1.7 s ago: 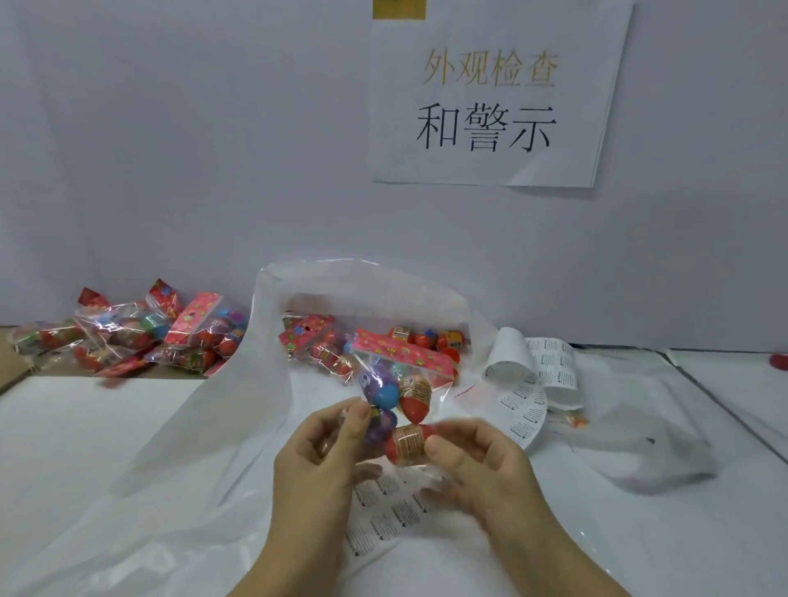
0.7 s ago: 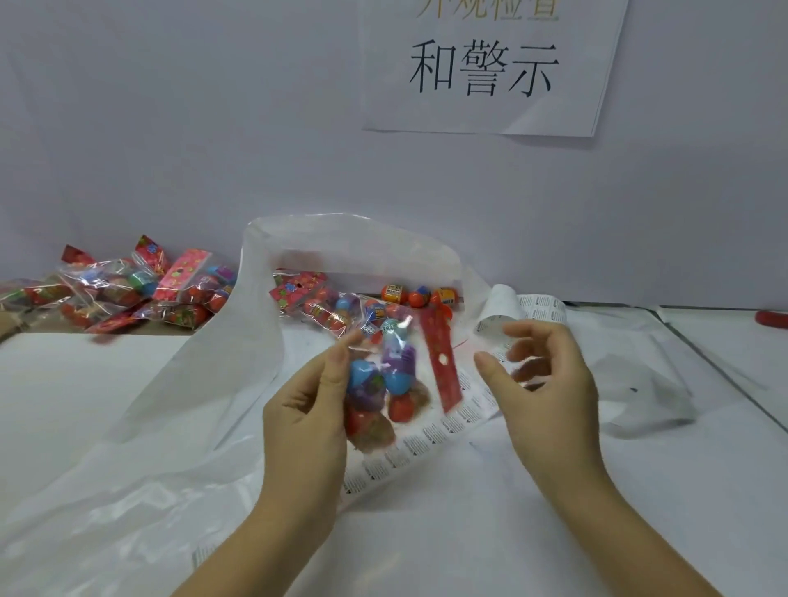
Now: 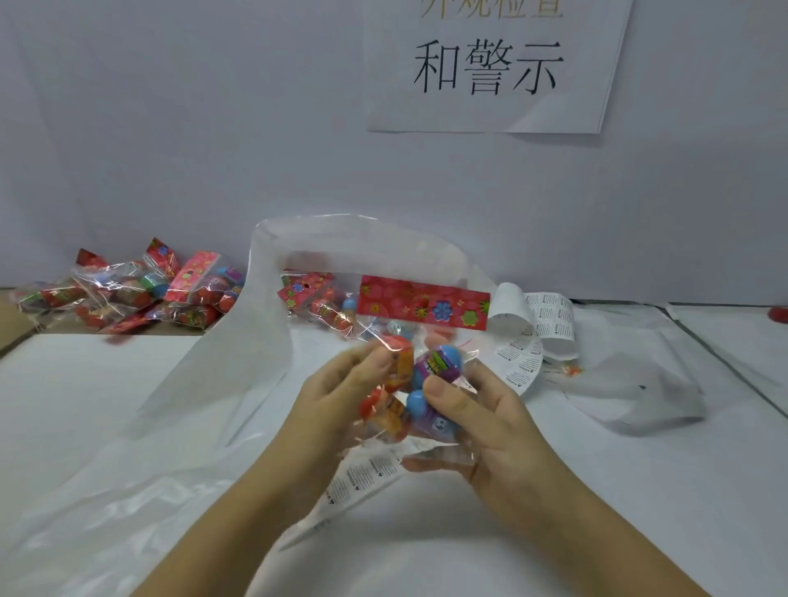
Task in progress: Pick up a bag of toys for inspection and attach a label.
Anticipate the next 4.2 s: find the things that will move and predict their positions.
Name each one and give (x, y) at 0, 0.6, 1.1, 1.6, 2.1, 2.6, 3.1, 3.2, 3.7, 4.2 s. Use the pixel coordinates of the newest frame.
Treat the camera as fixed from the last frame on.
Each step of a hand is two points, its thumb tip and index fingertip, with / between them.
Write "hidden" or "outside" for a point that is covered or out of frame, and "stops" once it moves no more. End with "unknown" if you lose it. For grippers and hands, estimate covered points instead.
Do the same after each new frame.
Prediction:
toy bag with orange and blue eggs: (419, 369) (445, 400) (494, 379) (508, 423) (529, 415) stops
long white strip of labels: (376, 468) (376, 468) (376, 468) (364, 456) (378, 400) (392, 378) (384, 361) (380, 357) (365, 356) (367, 351)
small white warning label: hidden hidden hidden hidden hidden (421, 412) (410, 382) (408, 386) (405, 398) (406, 413)
left hand: (417, 368)/(416, 344) (445, 421)/(438, 383) (403, 381)/(403, 360) (326, 511)/(313, 425) (372, 411)/(356, 394) (380, 430)/(399, 425) (396, 423)/(400, 382) (397, 413)/(400, 383) (398, 407)/(398, 394) (402, 419)/(404, 413)
right hand: (426, 388)/(411, 351) (470, 357)/(460, 360) (500, 337)/(500, 345) (496, 363)/(501, 353) (493, 346)/(519, 305) (385, 434)/(447, 351) (404, 404)/(419, 365) (401, 405)/(409, 380) (398, 407)/(409, 394) (405, 408)/(420, 419)

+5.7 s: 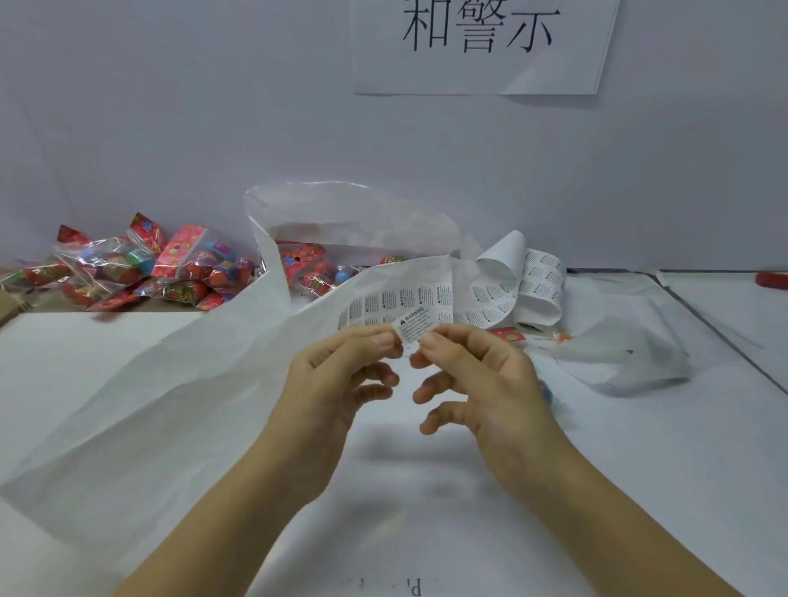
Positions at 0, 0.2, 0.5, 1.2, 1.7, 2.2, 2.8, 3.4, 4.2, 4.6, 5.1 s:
toy bag with orange and blue eggs: (532, 369) (518, 374) (504, 379) (381, 306) (362, 314) (326, 298) (330, 300) (323, 299) (344, 305) (337, 301) (343, 314)
small white warning label: (415, 324) (432, 325) (550, 253) (529, 230) (492, 263) (404, 337) (411, 332) (412, 327) (427, 340) (416, 339) (407, 350)
left hand: (397, 350)/(414, 340) (397, 356)/(423, 334) (399, 370)/(414, 358) (410, 345)/(407, 322) (425, 377)/(393, 317) (407, 356)/(362, 305) (411, 361)/(382, 316) (410, 360)/(364, 300) (423, 368)/(379, 303) (391, 337)/(386, 300) (392, 339)/(389, 307)
right hand: (419, 344)/(414, 341) (433, 329)/(432, 334) (465, 371)/(544, 237) (418, 356)/(510, 234) (439, 336)/(480, 266) (420, 337)/(396, 344) (429, 341)/(410, 352) (429, 324)/(437, 299) (436, 323)/(445, 345) (439, 333)/(437, 338) (427, 345)/(433, 342)

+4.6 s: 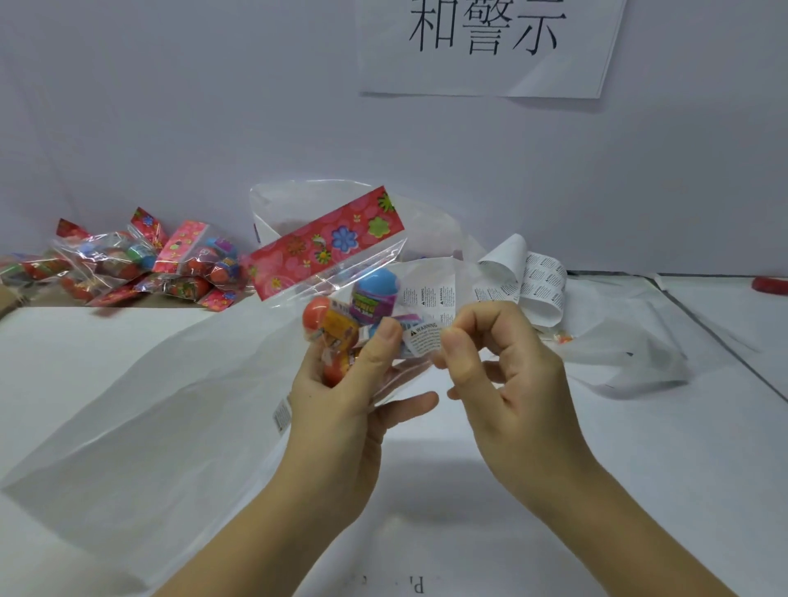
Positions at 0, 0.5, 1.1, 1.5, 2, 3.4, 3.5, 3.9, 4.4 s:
toy bag with orange and blue eggs: (351, 299) (356, 311) (362, 297) (366, 295) (381, 301) (449, 316) (453, 293) (429, 297) (417, 300)
small white warning label: (424, 338) (415, 349) (431, 341) (433, 345) (438, 348) (468, 357) (451, 326) (416, 346) (397, 354)
left hand: (400, 335)/(391, 300) (400, 338)/(394, 306) (403, 345)/(391, 305) (417, 344)/(401, 309) (406, 341)/(401, 306) (434, 366)/(415, 308) (399, 317)/(400, 299) (366, 310)/(387, 311) (431, 369)/(382, 300)
right hand: (447, 332)/(445, 338) (435, 344)/(440, 342) (447, 317)/(452, 331) (452, 328)/(464, 337) (451, 323)/(457, 337) (509, 282)/(492, 305) (505, 288)/(484, 298) (487, 290)/(477, 284) (478, 305)/(461, 281)

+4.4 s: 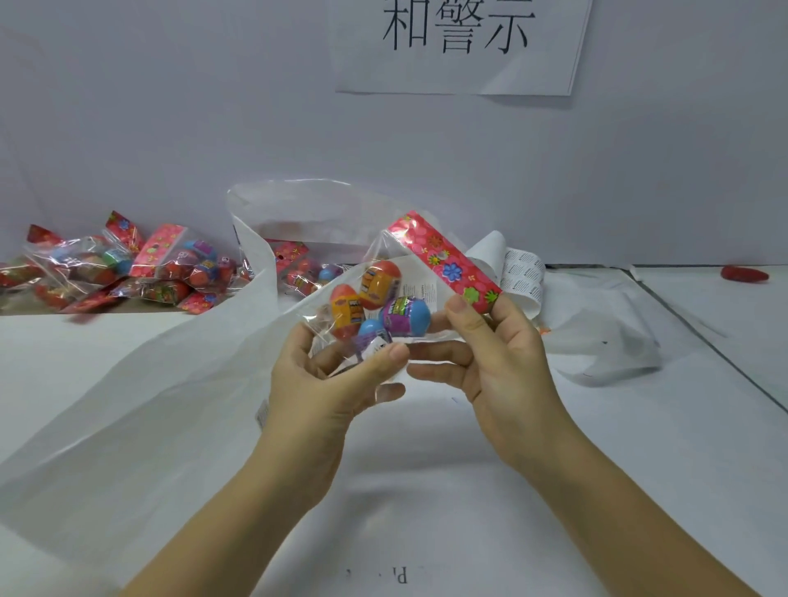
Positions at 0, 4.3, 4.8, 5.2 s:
toy bag with red, pink and blue eggs: (182, 259) (189, 214) (327, 334) (328, 325)
long white strip of labels: (283, 330) (345, 362) (408, 350) (408, 350)
left hand: (407, 363)/(361, 297) (124, 180)/(138, 189) (265, 298)/(286, 298) (247, 283)/(282, 285)
right hand: (453, 299)/(437, 276) (390, 360)/(509, 325) (358, 399)/(358, 347) (375, 388)/(363, 348)

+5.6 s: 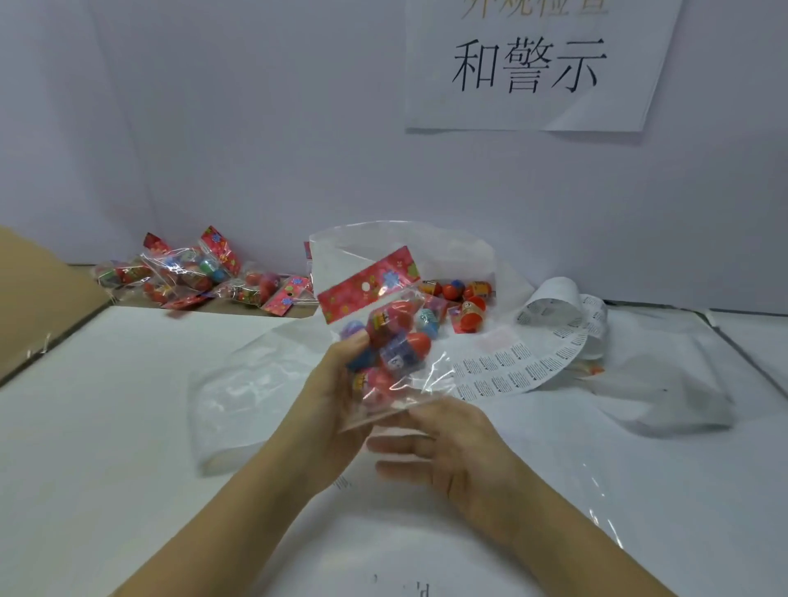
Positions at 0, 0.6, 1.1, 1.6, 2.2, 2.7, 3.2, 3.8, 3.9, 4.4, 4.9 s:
toy bag with red, pink and blue eggs: (382, 338) (385, 346) (455, 394) (442, 374) (417, 401) (445, 386) (413, 354) (474, 355) (492, 364) stops
long white strip of labels: (458, 375) (458, 375) (458, 375) (458, 375) (458, 375) (458, 375) (458, 375) (458, 375) (368, 395) (361, 381) (392, 368)
left hand: (384, 337)/(406, 338) (379, 334)/(399, 336) (440, 398)/(441, 387) (410, 368)/(427, 365) (402, 353)/(361, 297) (369, 336)/(355, 319) (411, 359)/(428, 357) (323, 348)/(346, 335) (308, 381)/(321, 350) (351, 382)/(348, 390) (408, 392)/(415, 389)
right hand: (395, 399)/(378, 403) (420, 401)/(415, 373) (459, 359)/(445, 353) (471, 341)/(461, 334) (440, 389)/(439, 392) (460, 360)/(459, 367) (399, 423)/(397, 385) (508, 352)/(505, 342) (528, 349)/(525, 340) (507, 359)/(511, 331) (405, 411)/(420, 361)

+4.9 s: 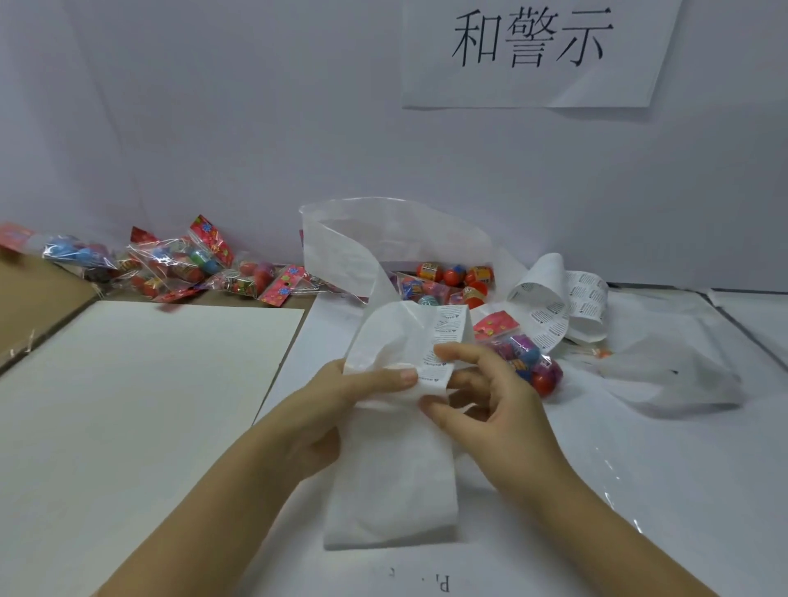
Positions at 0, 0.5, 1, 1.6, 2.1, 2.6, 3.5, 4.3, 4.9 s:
toy bag with red, pink and blue eggs: (520, 353) (520, 353) (520, 353) (520, 353) (520, 353) (520, 353) (520, 353) (403, 336) (383, 322)
small white warning label: (432, 374) (435, 374) (438, 380) (444, 380) (462, 368) (455, 362) (549, 299) (537, 256) (522, 264)
left hand: (420, 381)/(425, 378) (422, 371)/(428, 372) (428, 381)/(433, 380) (427, 381)/(432, 382) (373, 368)/(332, 279) (447, 392)/(432, 362) (437, 376)/(444, 339) (435, 362)/(437, 344) (442, 377)/(396, 316)
right hand: (416, 401)/(432, 349) (425, 390)/(437, 387) (440, 387)/(444, 409) (448, 391)/(457, 419) (476, 357)/(468, 377) (471, 344)/(457, 383) (530, 305)/(541, 296) (440, 375)/(526, 262) (486, 336)/(511, 274)

